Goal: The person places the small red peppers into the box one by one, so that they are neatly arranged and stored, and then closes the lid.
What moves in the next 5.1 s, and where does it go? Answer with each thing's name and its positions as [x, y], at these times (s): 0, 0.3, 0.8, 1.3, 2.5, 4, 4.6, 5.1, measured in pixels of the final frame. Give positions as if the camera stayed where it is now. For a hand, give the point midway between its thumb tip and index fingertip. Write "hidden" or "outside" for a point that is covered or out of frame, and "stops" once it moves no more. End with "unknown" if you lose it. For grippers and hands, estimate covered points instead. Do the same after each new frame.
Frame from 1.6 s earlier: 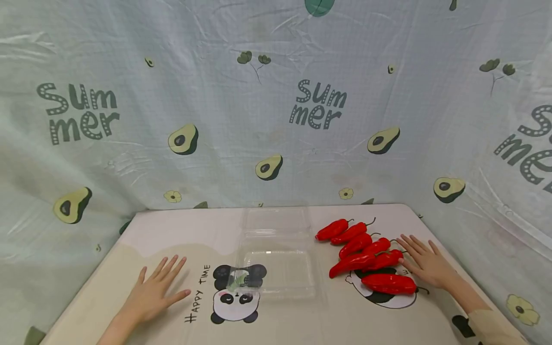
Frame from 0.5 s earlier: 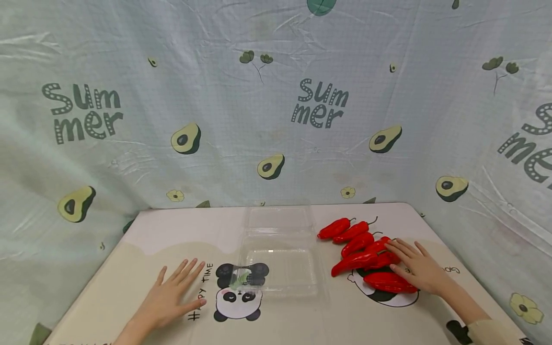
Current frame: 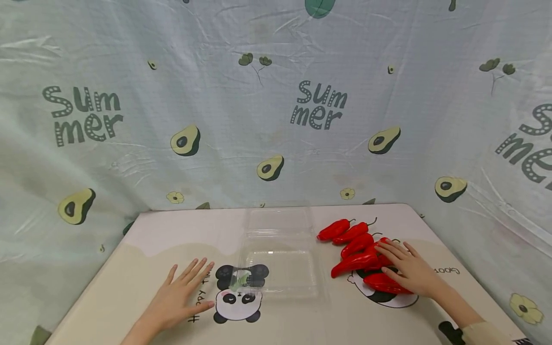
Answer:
left hand: [212, 282] [217, 282] [228, 276] [237, 270] [246, 266] unknown
right hand: [374, 259] [369, 260] [357, 260] [349, 259] [342, 259] [345, 262] stops

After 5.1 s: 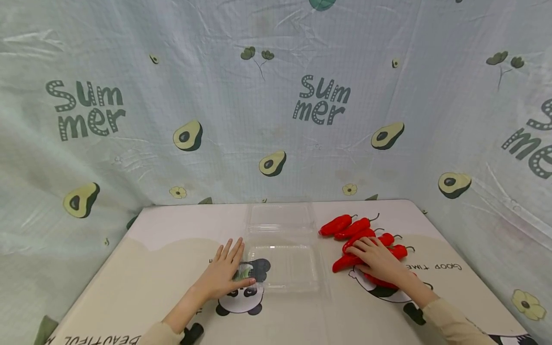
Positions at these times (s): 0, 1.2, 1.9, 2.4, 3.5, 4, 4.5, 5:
small red pepper: [354, 259] [354, 257] [348, 246] [346, 239] [329, 239] [321, 240] [314, 239] [305, 241]
right hand: [347, 260] [348, 258] [344, 247] [343, 239] [330, 240] [320, 241] [314, 240] [306, 242]

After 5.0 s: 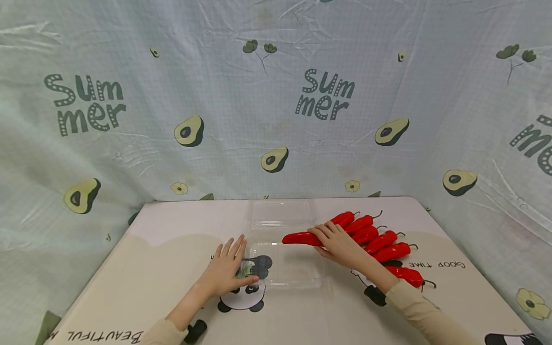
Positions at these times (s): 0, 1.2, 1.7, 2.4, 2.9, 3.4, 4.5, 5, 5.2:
small red pepper: [307, 239] [295, 238] [289, 236] [289, 233] [283, 237] [280, 241] [279, 244] stops
right hand: [308, 240] [294, 238] [290, 235] [288, 233] [282, 236] [279, 240] stops

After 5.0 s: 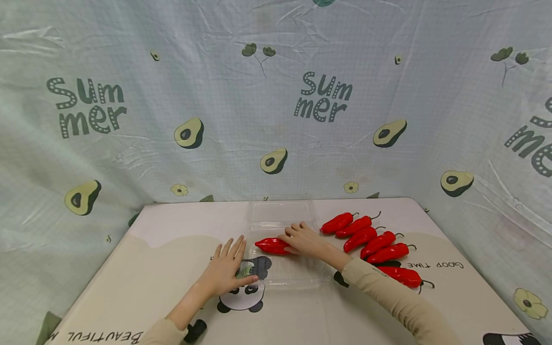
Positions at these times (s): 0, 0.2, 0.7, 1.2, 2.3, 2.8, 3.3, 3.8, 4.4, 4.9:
right hand: [278, 244] [279, 244] [284, 244] [289, 245] [318, 253] [338, 259] [362, 261] [375, 270] [384, 276] [388, 276]

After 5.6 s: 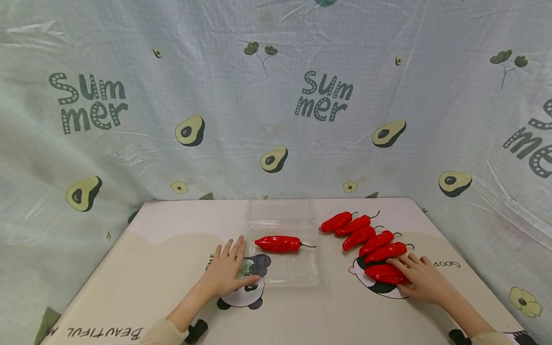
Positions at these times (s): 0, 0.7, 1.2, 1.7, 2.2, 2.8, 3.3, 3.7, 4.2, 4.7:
small red pepper: [392, 274] [392, 275] [392, 275] [388, 274] [379, 267] [366, 257] [357, 253] [347, 252] [338, 249] [329, 248]
right hand: [389, 275] [392, 277] [392, 276] [388, 275] [380, 270] [368, 260] [360, 256] [350, 254] [341, 250] [331, 249]

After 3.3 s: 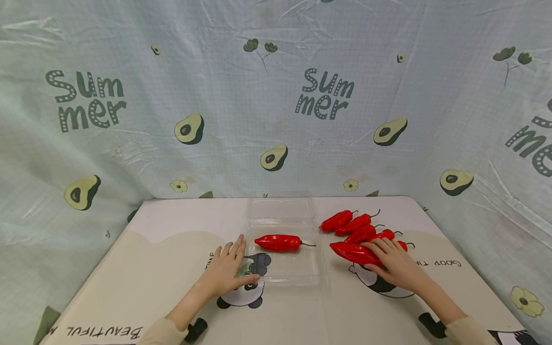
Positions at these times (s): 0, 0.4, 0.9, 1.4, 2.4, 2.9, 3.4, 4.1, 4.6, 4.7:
small red pepper: [358, 253] [347, 251] [338, 248] [329, 247] [311, 246] [303, 249] [297, 251] [288, 251] stops
right hand: [361, 256] [350, 254] [341, 250] [331, 248] [313, 247] [305, 250] [299, 251] [291, 251] [286, 252] [286, 251]

